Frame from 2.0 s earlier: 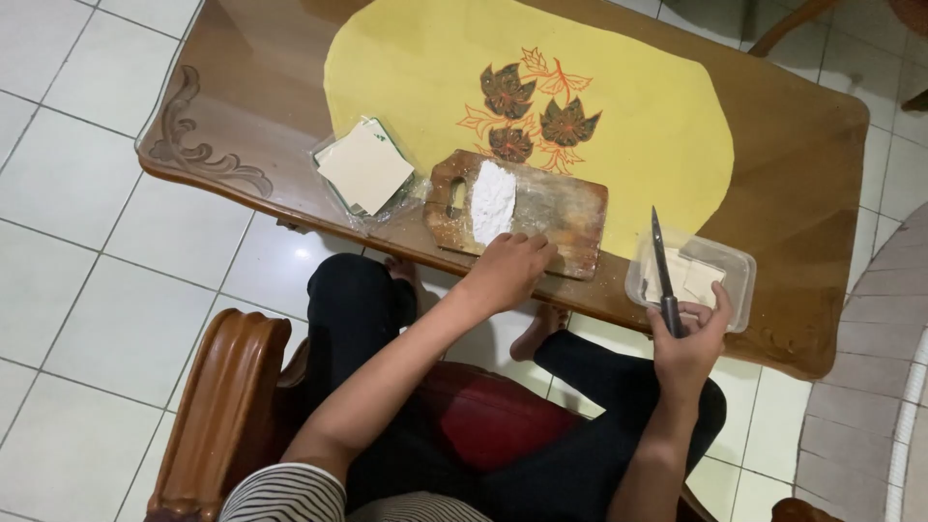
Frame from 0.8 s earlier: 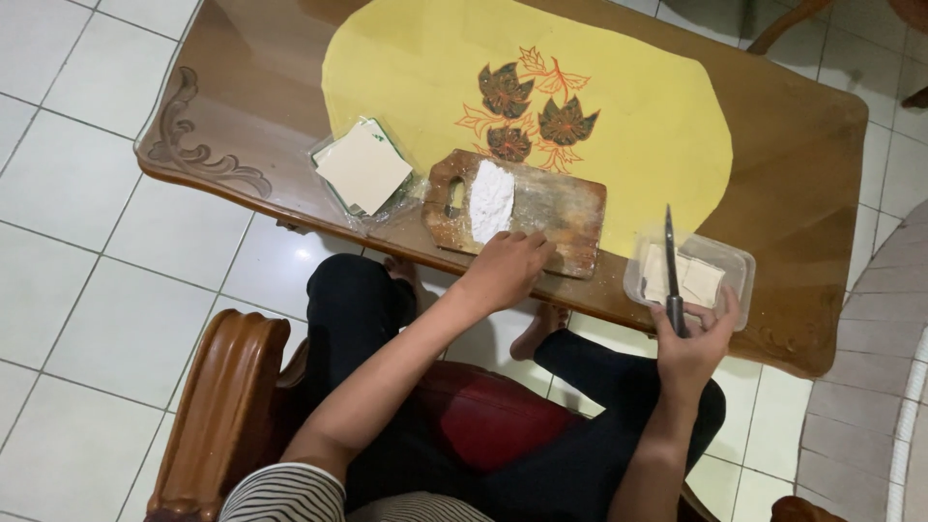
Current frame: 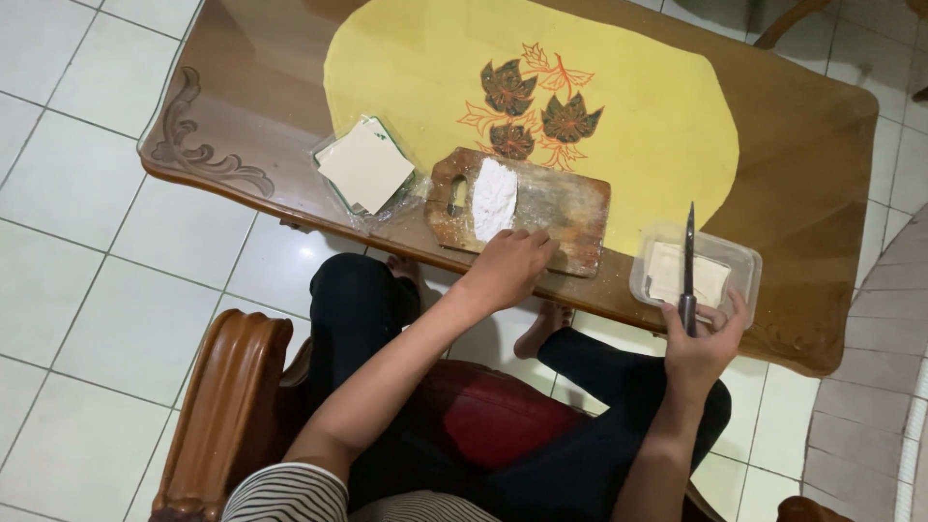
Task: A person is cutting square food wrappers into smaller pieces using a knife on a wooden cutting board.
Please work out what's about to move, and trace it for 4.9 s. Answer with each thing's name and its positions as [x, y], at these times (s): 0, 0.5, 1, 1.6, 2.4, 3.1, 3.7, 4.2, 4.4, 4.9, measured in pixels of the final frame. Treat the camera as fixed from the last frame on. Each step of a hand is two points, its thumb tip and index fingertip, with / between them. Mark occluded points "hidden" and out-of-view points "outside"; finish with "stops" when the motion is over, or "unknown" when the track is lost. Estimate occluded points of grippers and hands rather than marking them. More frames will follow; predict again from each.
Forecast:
black-handled knife: [689, 270] [691, 267] [683, 269] [673, 270] [671, 267] [750, 296] [765, 282] [802, 297] [812, 309] [791, 297]
left hand: [540, 271]/[546, 254] [539, 270]/[547, 254] [538, 270]/[546, 254] [539, 270]/[546, 254] [540, 267]/[545, 253] [536, 264]/[559, 260] [661, 310]/[688, 231] [661, 316]/[696, 239] stops
right hand: [666, 304]/[735, 286] [668, 304]/[732, 287] [665, 305]/[725, 287] [659, 307]/[713, 282] [657, 305]/[712, 280] [724, 312]/[777, 315] [731, 310]/[779, 306] [756, 313]/[798, 315] [767, 321]/[810, 325] [745, 323]/[809, 323]

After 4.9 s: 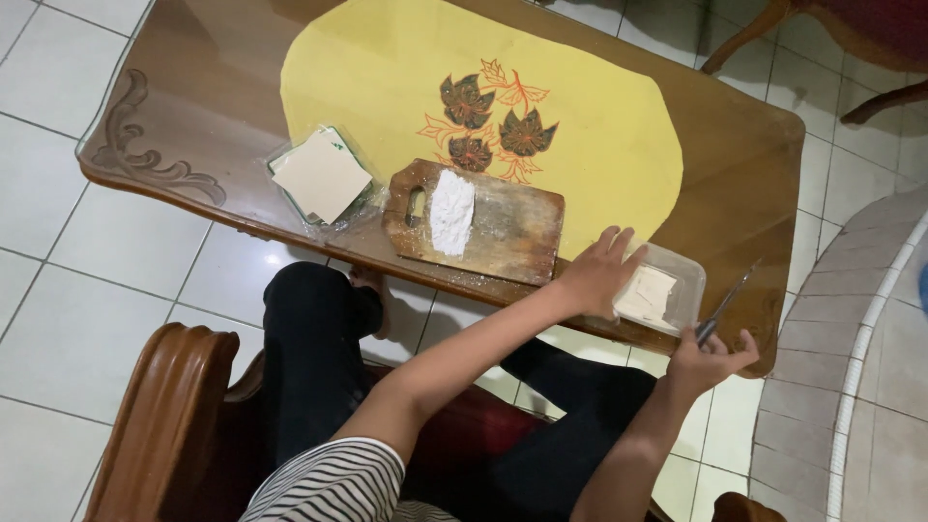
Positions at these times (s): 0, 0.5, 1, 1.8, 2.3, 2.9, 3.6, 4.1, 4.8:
black-handled knife: [726, 303] [724, 312] [715, 328] [716, 331] [749, 345] [586, 220] [555, 218] [561, 226] [563, 225]
square cream food wrapper: [322, 177] [322, 177] [322, 177] [322, 177] [322, 177] [322, 177] [333, 168] stops
left hand: [610, 326]/[642, 250] [608, 327]/[645, 250] [610, 326]/[648, 251] [613, 338]/[653, 254] [604, 277]/[628, 212] [371, 173]/[349, 121] [362, 199]/[307, 155] [361, 208]/[306, 150] [355, 197]/[302, 135]
right hand: [687, 328]/[742, 327] [689, 329]/[742, 331] [687, 335]/[732, 338] [687, 333]/[728, 341] [725, 337]/[770, 351] [568, 238]/[591, 222] [546, 244]/[569, 227] [550, 251]/[575, 232] [551, 251]/[575, 231]

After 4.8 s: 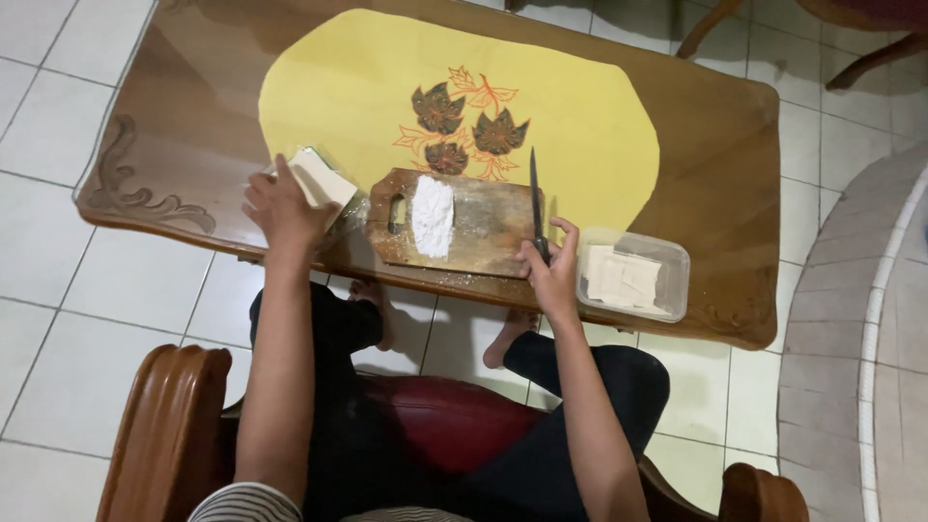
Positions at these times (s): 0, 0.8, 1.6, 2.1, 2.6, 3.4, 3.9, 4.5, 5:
black-handled knife: [536, 216] [535, 214] [524, 220] [540, 215] [577, 211] [608, 211] [597, 208] [566, 213] [482, 267]
square cream food wrapper: [315, 186] [343, 163] [462, 225] [471, 232] [503, 256] [520, 263] [509, 265] [471, 228] [461, 218]
left hand: [335, 212]/[277, 158] [328, 169]/[277, 130] [430, 204]/[409, 167] [462, 223]/[434, 180] [496, 264]/[480, 198] [506, 264]/[516, 248] [504, 260]/[520, 245] [461, 227]/[478, 219] [448, 223]/[472, 193]
right hand: [527, 243]/[550, 220] [523, 242]/[547, 218] [486, 253]/[533, 203] [498, 247]/[547, 200] [525, 250]/[574, 189] [554, 234]/[600, 197] [541, 233]/[590, 196] [539, 240]/[576, 209] [483, 268]/[496, 230]

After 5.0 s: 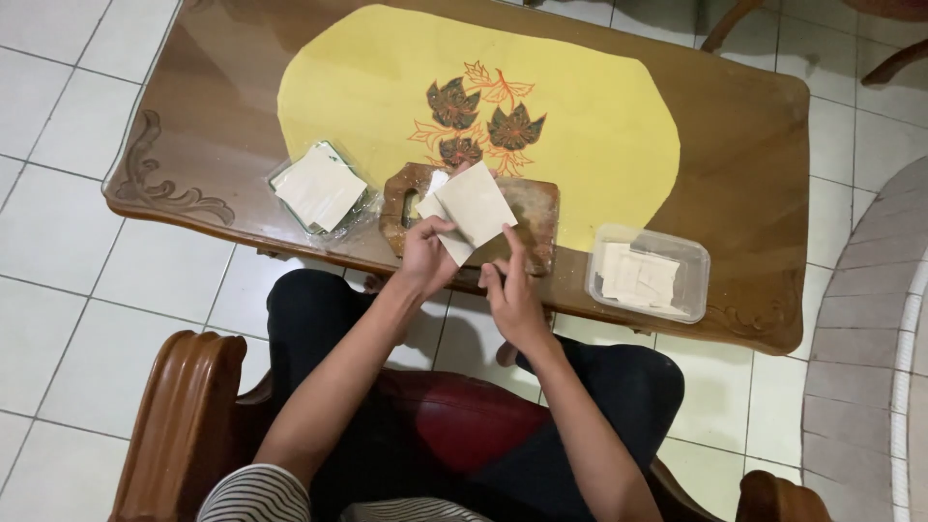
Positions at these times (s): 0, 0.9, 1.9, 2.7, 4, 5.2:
black-handled knife: [490, 262] [505, 242] [507, 243] [479, 244] [504, 240] [520, 229]
square cream food wrapper: [467, 212] [466, 215] [475, 223] [474, 225] [476, 228] [476, 233]
left hand: [456, 217]/[481, 188] [461, 205]/[487, 185] [467, 227]/[487, 214] [470, 224]/[499, 212] [469, 220]/[492, 204] [469, 232]/[476, 185]
right hand: [490, 263]/[504, 225] [512, 250]/[531, 219] [512, 248]/[534, 220] [491, 258]/[509, 226] [510, 246]/[547, 215] [527, 237]/[566, 205]

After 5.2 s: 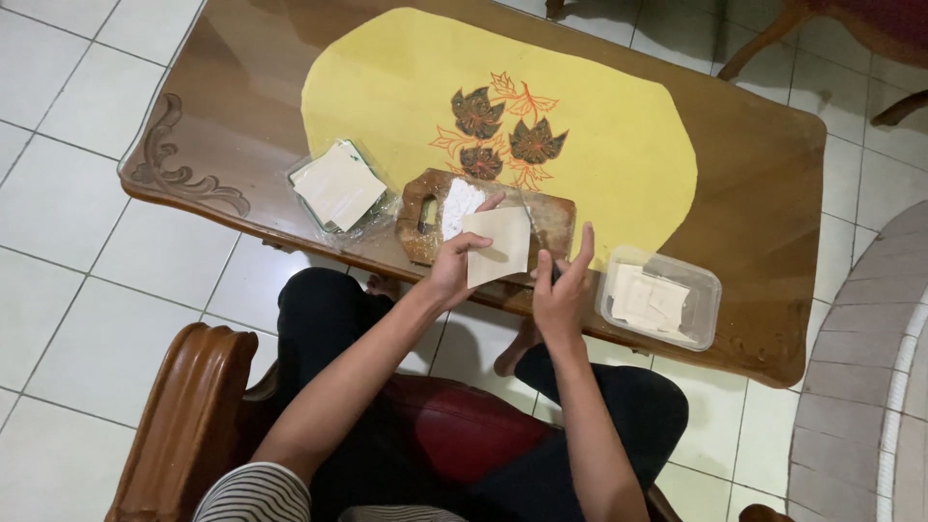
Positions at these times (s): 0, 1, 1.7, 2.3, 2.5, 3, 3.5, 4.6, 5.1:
left hand: [490, 243]/[499, 196] [491, 231]/[511, 210] [487, 235]/[505, 211] [492, 229]/[512, 208] [490, 229]/[511, 212] [489, 235]/[496, 195] [487, 239]/[496, 193] [489, 240]/[501, 197] [489, 227]/[507, 206]

